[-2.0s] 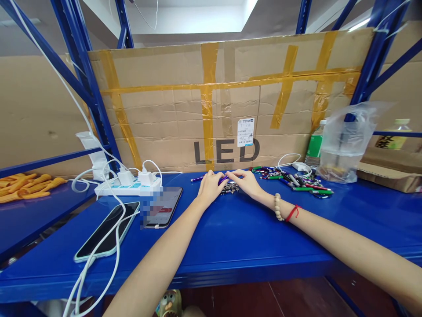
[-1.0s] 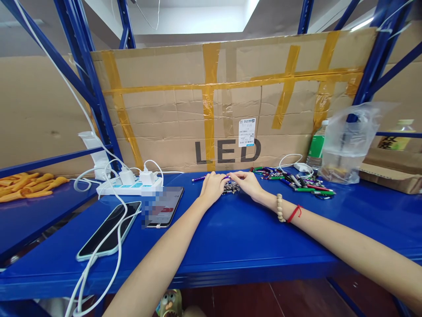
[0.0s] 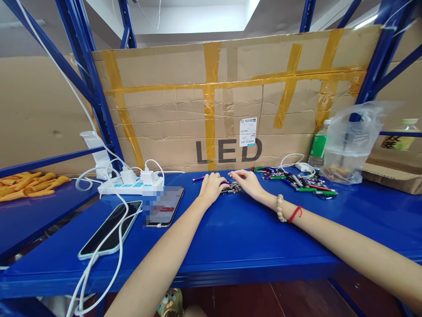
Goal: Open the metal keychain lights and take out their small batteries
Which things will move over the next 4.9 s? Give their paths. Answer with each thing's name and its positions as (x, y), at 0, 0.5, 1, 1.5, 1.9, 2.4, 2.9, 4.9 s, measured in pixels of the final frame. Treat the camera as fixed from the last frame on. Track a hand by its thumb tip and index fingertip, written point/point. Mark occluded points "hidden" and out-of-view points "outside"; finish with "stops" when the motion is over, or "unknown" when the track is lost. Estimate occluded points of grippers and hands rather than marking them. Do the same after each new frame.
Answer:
purple metal keychain light: (199, 180) (199, 180) (203, 178) (204, 177) (207, 180) (211, 175) (215, 170) hidden
left hand: (229, 183)/(227, 184) (224, 182)/(221, 183) (203, 179)/(204, 178) (208, 181)/(205, 178) (206, 182)/(203, 182) (208, 167)/(212, 179) (208, 170)/(215, 177) (209, 178)/(205, 182)
right hand: (231, 173)/(228, 175) (233, 177)/(232, 181) (236, 179)/(235, 182) (234, 174)/(231, 177) (234, 173)/(230, 176) (229, 177)/(229, 171) (233, 173)/(230, 173) (261, 182)/(263, 178)

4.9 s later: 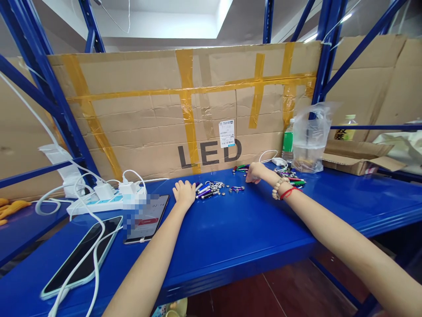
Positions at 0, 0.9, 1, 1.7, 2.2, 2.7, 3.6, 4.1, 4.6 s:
purple metal keychain light: hidden (197, 179) (201, 179) (209, 183) (210, 176) (210, 177) (208, 180) (207, 179) (206, 176)
left hand: (194, 183)/(191, 187) (198, 175)/(198, 178) (203, 176)/(204, 179) (214, 181)/(213, 187) (209, 177)/(211, 177) (208, 176)/(212, 175) (209, 175)/(212, 177) (208, 178)/(209, 178) (207, 176)/(210, 182)
right hand: (243, 180)/(244, 176) (220, 188)/(219, 189) (219, 185)/(218, 186) (216, 182)/(211, 180) (218, 174)/(215, 173) (216, 178)/(212, 176) (214, 183)/(213, 179) (214, 179)/(209, 177) (210, 179)/(207, 176)

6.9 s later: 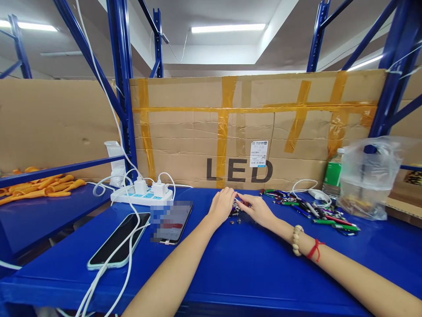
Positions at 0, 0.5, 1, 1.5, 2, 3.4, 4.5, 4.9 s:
left hand: (235, 193)/(234, 200) (237, 194)/(236, 199) (238, 196)/(239, 201) (240, 196)/(242, 202) (240, 194)/(243, 201) (231, 197)/(232, 199) (236, 205)/(231, 209) (237, 204)/(232, 211)
right hand: (237, 202)/(235, 202) (239, 198)/(237, 201) (242, 195)/(236, 191) (243, 194)/(236, 189) (243, 192)/(238, 188) (239, 205)/(237, 206) stops

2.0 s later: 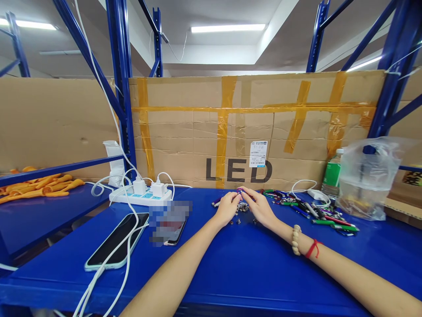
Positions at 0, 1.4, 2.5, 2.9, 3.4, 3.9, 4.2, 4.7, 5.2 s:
left hand: (240, 195)/(243, 202) (231, 197)/(231, 199) (235, 205)/(230, 210) (236, 204)/(231, 212) (233, 201)/(232, 203) (235, 197)/(233, 199) stops
right hand: (242, 193)/(237, 189) (239, 205)/(236, 206) (239, 208)/(236, 209) (239, 208)/(236, 208) (238, 209)/(235, 205) (238, 204)/(234, 200) (238, 205)/(235, 201) (240, 206)/(235, 200) (243, 198)/(238, 197)

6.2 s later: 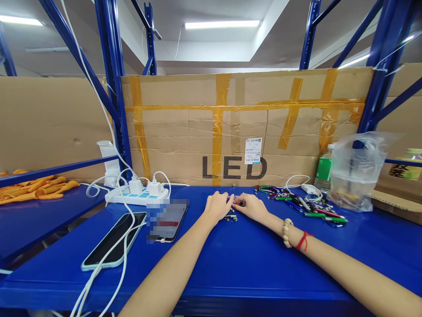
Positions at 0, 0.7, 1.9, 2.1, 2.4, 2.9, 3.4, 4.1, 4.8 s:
right hand: (234, 204)/(234, 206) (231, 199)/(229, 199) (230, 201)/(228, 202) (231, 197)/(230, 199) (234, 196)/(232, 198) (234, 202)/(235, 208) stops

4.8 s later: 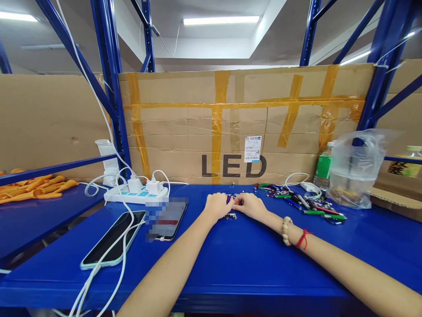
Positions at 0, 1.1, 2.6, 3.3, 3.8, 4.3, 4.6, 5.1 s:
right hand: (231, 205)/(234, 207) (231, 202)/(234, 206) (233, 201)/(235, 207) (233, 201)/(236, 208) (230, 205)/(233, 208) (231, 204)/(232, 202) (234, 191)/(235, 190) (231, 196)/(228, 196)

